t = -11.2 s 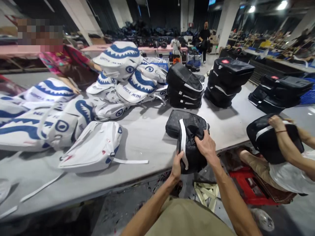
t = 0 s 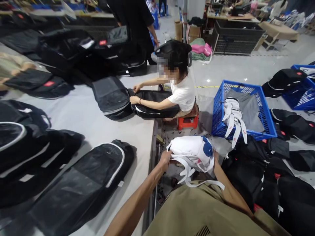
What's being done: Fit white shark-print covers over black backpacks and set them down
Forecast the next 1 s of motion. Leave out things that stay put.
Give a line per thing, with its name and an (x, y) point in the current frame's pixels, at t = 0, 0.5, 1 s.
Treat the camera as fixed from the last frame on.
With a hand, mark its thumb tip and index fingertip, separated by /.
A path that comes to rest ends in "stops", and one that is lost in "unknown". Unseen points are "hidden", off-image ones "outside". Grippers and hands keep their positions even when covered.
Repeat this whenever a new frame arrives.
backpack with black lining and white shark-print exterior: (192, 155) (191, 155) (199, 158)
left hand: (175, 151)/(175, 148) (177, 159)/(176, 156) (183, 170)/(186, 161)

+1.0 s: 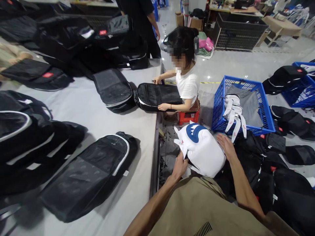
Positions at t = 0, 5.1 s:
backpack with black lining and white shark-print exterior: (202, 149) (226, 110)
black backpack with white NEW YORK panel: (158, 96) (138, 118)
left hand: (187, 160)/(189, 151) (143, 128)/(133, 136)

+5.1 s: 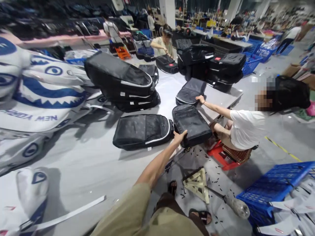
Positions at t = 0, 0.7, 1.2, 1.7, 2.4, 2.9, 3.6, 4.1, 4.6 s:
black backpack with white NEW YORK panel: (192, 125) (182, 182) (171, 150) (171, 161) (171, 165) (166, 166) (156, 169) (139, 184) (159, 177)
left hand: (186, 132)/(176, 130) (165, 194)/(168, 180) (153, 174)/(142, 159) (158, 161)/(153, 156) (157, 172)/(150, 170) (157, 169)/(146, 167) (141, 204)/(152, 195) (151, 193)/(157, 177) (157, 194)/(162, 192)

